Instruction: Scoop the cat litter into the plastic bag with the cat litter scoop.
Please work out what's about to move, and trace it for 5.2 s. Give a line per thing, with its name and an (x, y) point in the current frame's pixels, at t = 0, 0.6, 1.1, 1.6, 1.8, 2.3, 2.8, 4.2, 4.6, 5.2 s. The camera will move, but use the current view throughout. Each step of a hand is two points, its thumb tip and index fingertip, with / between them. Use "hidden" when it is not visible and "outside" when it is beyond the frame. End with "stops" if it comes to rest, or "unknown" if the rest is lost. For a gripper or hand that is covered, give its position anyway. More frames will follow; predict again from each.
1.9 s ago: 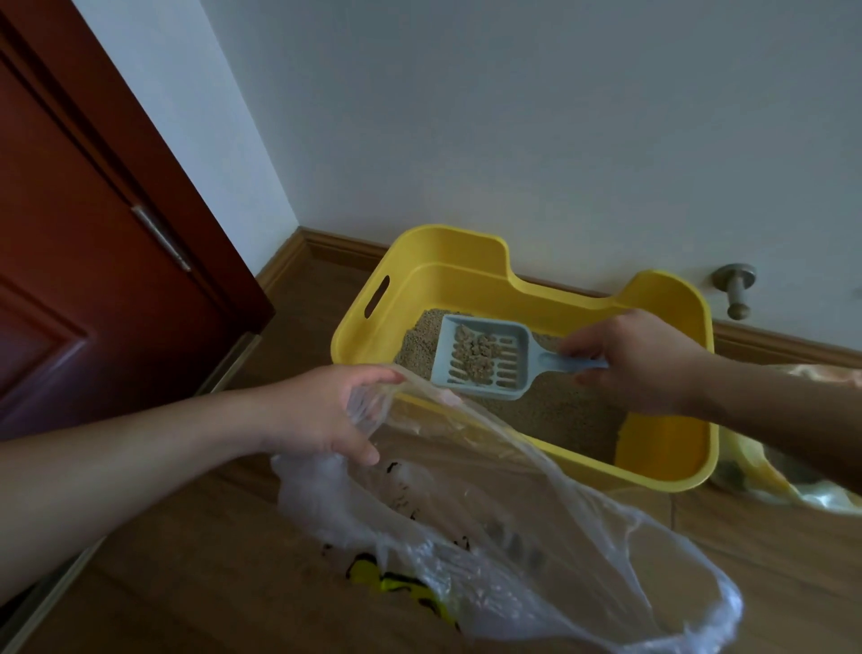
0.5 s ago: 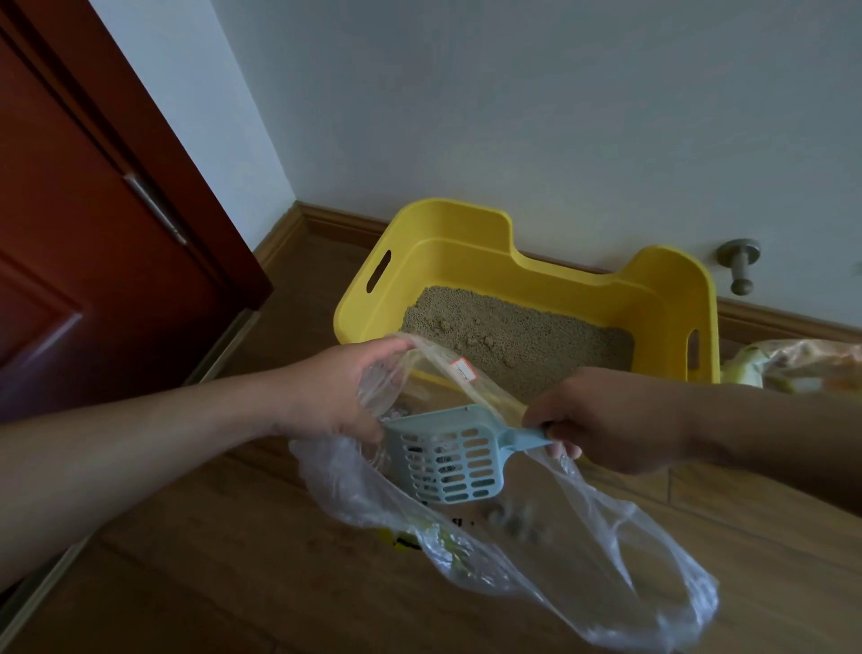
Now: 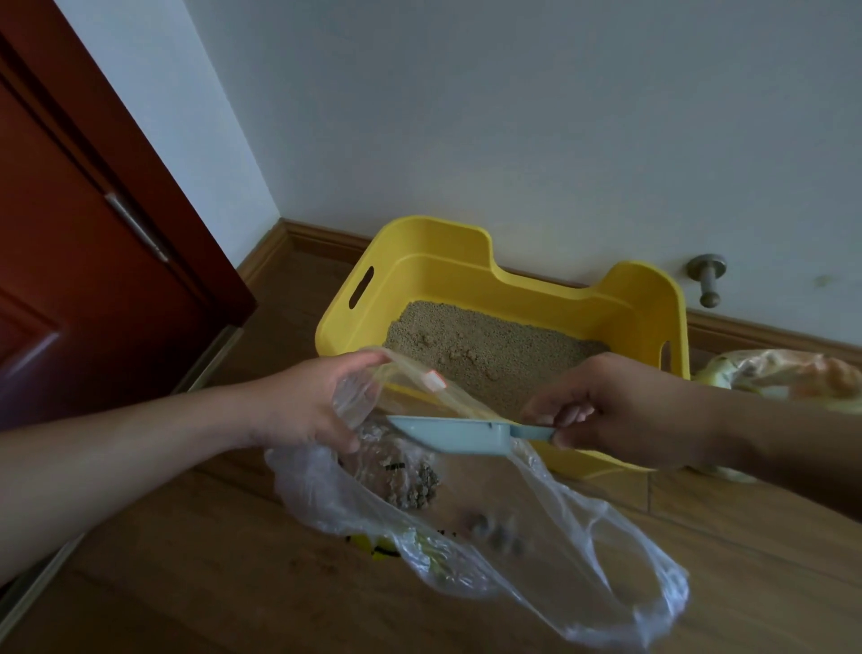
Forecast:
light blue slotted litter scoop: (471, 436) (504, 357) (563, 373) (521, 368) (498, 361) (435, 340) (428, 342) (500, 341) (500, 405) (469, 466)
translucent plastic bag with yellow smiley: (465, 510) (470, 498) (463, 481) (446, 462) (440, 459) (429, 443) (426, 450) (464, 483) (470, 498) (472, 505)
left hand: (363, 456)/(401, 365) (378, 436)/(420, 352) (383, 425)/(414, 348) (380, 412)/(406, 344) (380, 407)/(405, 342) (381, 402)/(401, 337) (374, 411)/(393, 341) (376, 434)/(401, 361) (386, 432)/(415, 359) (374, 452)/(416, 358)
right hand: (555, 437)/(519, 434) (581, 381)/(560, 362) (625, 371)/(618, 384) (566, 369)/(555, 372) (537, 361)/(531, 367) (475, 345)/(467, 351) (467, 355)/(454, 351) (567, 353)/(544, 343) (584, 405)/(556, 393) (547, 445)/(516, 446)

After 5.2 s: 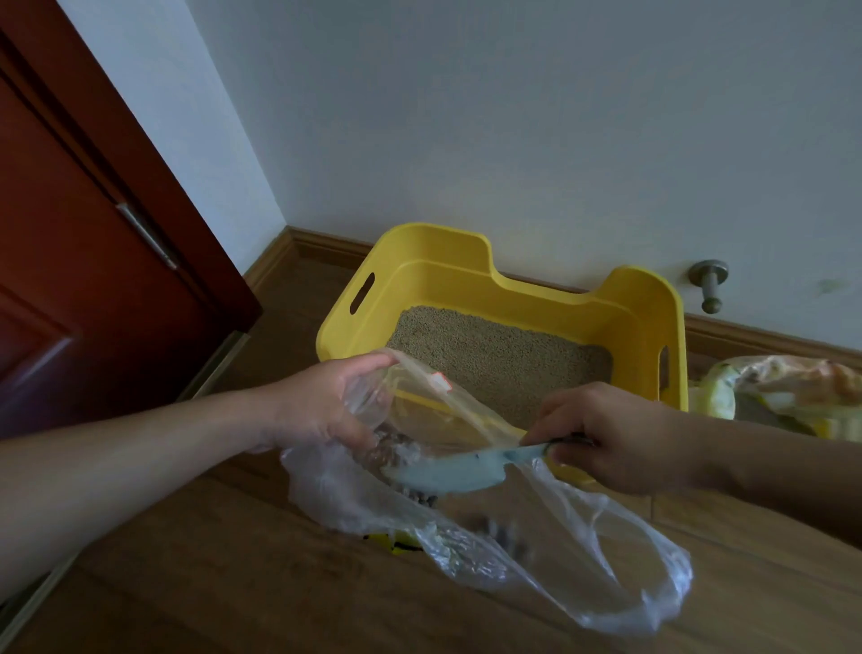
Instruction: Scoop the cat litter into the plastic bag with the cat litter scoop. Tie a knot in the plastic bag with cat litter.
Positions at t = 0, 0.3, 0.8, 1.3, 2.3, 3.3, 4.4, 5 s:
light blue slotted litter scoop: (469, 471) (464, 453) (461, 449) (470, 366) (434, 313) (422, 334) stops
translucent plastic bag with yellow smiley: (471, 510) (467, 512) (466, 514) (457, 498) (413, 448) (431, 465) (436, 478) (427, 437)
left hand: (375, 456)/(417, 364) (366, 456)/(412, 368) (365, 455)/(406, 363) (358, 456)/(399, 367) (358, 427)/(388, 348) (360, 428)/(394, 348) (353, 427)/(369, 332) (334, 377)/(375, 281)
right hand: (546, 450)/(515, 452) (540, 440)/(525, 453) (535, 437)/(530, 457) (542, 382)/(527, 380) (452, 346)/(458, 336) (432, 358)/(446, 353) (518, 479)/(526, 456) (519, 398)/(539, 409)

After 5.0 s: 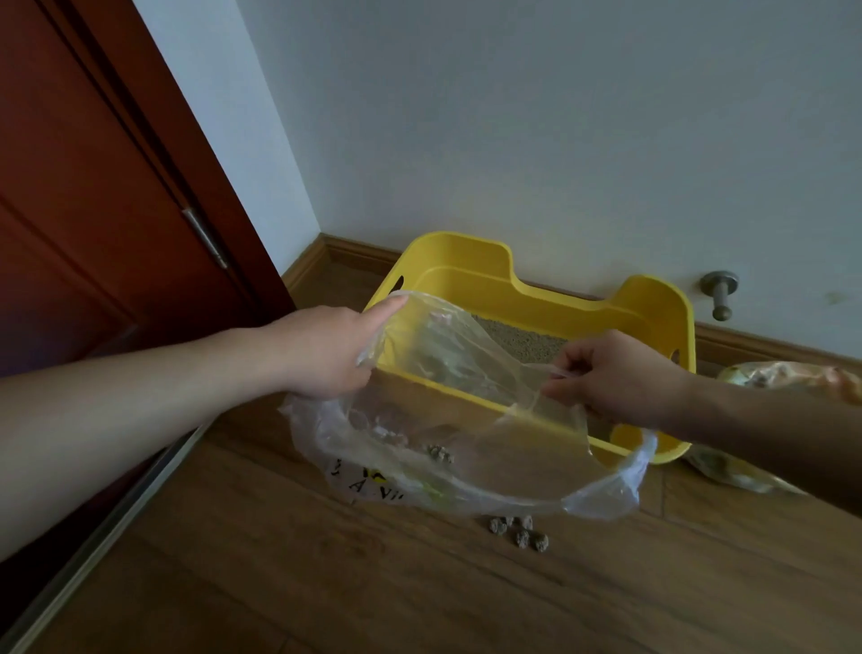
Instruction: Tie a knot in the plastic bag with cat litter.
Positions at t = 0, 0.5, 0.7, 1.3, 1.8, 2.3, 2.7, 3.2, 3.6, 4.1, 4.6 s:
translucent plastic bag with yellow smiley: (455, 418) (445, 400) (445, 401) (437, 425) (421, 428) (410, 428) (414, 437) (423, 423) (432, 414) (435, 428) (435, 434)
left hand: (373, 363)/(412, 279) (380, 327)/(380, 244) (417, 303)/(407, 256) (445, 339)/(466, 290) (429, 267)/(442, 270) (442, 176)/(455, 236) (460, 198)/(477, 258) (490, 296)/(471, 296) (446, 308)/(434, 338) (484, 308)/(496, 296) (473, 314)/(467, 301)
right hand: (539, 386)/(556, 396) (537, 323)/(536, 312) (514, 324)/(509, 306) (518, 358)/(480, 302) (466, 320)/(457, 327) (449, 316)/(435, 319) (441, 300)/(432, 331) (471, 281)/(463, 302) (496, 265)/(477, 279) (473, 304)/(471, 324) (459, 299)/(465, 346)

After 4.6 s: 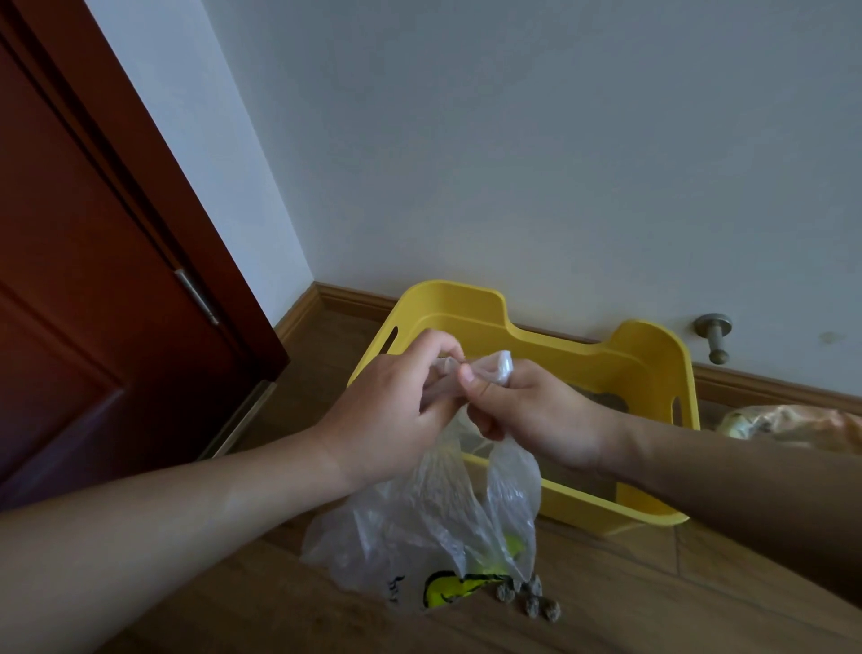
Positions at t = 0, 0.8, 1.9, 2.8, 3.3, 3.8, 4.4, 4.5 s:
translucent plastic bag with yellow smiley: (434, 512) (441, 512) (437, 504) (430, 513) (421, 512) (439, 475) (421, 452) (421, 454)
left hand: (469, 380)/(462, 367) (480, 385)/(442, 393) (472, 389)/(464, 384) (485, 401)/(466, 395) (463, 401)/(461, 390) (388, 352)/(360, 368) (333, 376)/(321, 390) (330, 375)/(316, 389)
right hand: (454, 367)/(462, 411) (474, 356)/(473, 381) (482, 411)/(484, 423) (462, 402)/(472, 427) (487, 405)/(454, 400) (526, 354)/(522, 360) (589, 367)/(586, 376) (592, 365)/(589, 375)

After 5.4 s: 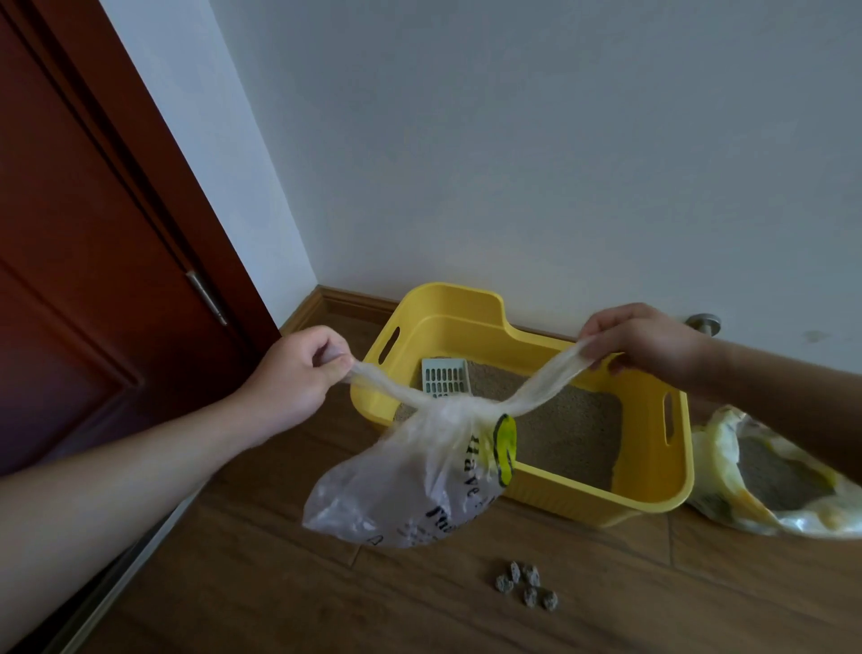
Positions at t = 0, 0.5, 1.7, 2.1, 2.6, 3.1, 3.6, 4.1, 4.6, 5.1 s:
translucent plastic bag with yellow smiley: (424, 469) (429, 496) (432, 490) (442, 492) (457, 498) (420, 439) (452, 42) hidden hidden hidden
left hand: (345, 357)/(338, 371) (401, 342)/(393, 362) (436, 381)/(462, 345) (465, 389)/(478, 334) (479, 431)/(445, 329) (451, 430)/(433, 325) (497, 146)/(478, 17) unknown
right hand: (586, 353)/(580, 358) (532, 341)/(531, 353) (499, 385)/(462, 352) (472, 369)/(465, 321) (453, 356)/(460, 320) (430, 257)/(417, 227) outside unknown

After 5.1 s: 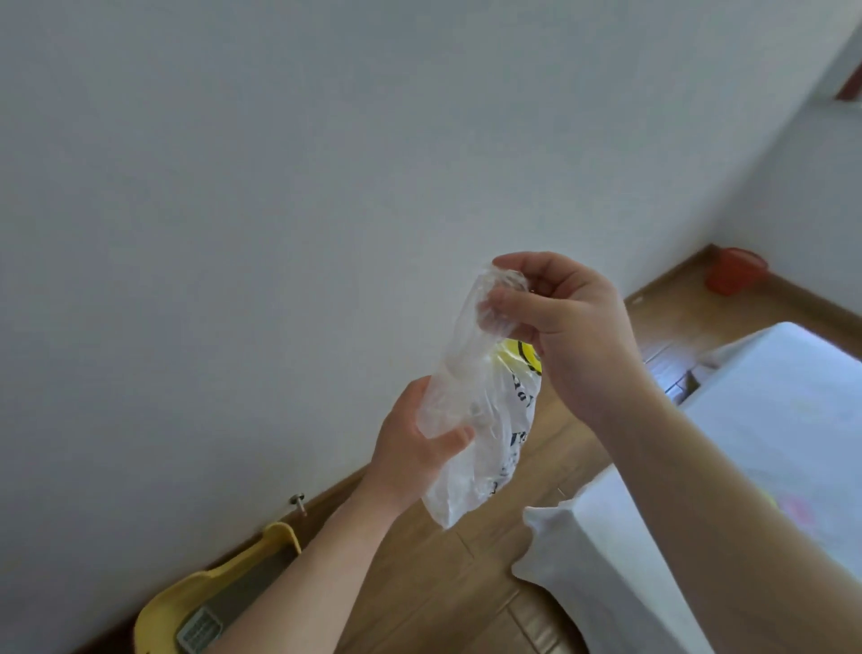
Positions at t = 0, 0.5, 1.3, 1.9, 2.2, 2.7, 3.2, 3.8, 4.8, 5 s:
translucent plastic bag with yellow smiley: (481, 407) (612, 274) (724, 169) (785, 135) (823, 123) (861, 114) (857, 111) (833, 145) (773, 223) (771, 226)
left hand: (474, 429)/(452, 385) (598, 303)/(588, 269) (713, 191)/(707, 178) (776, 156)/(772, 142) (813, 140)/(809, 130) (855, 127)/(845, 124) (851, 123)/(846, 116) (822, 158)/(818, 152) (771, 229)/(765, 229) (773, 228)/(768, 226)
right hand: (489, 300)/(493, 270) (641, 192)/(650, 171) (770, 112)/(775, 104) (823, 94)/(830, 85) outside outside outside (849, 125)/(850, 120) (787, 216)/(786, 216) (787, 216)/(787, 219)

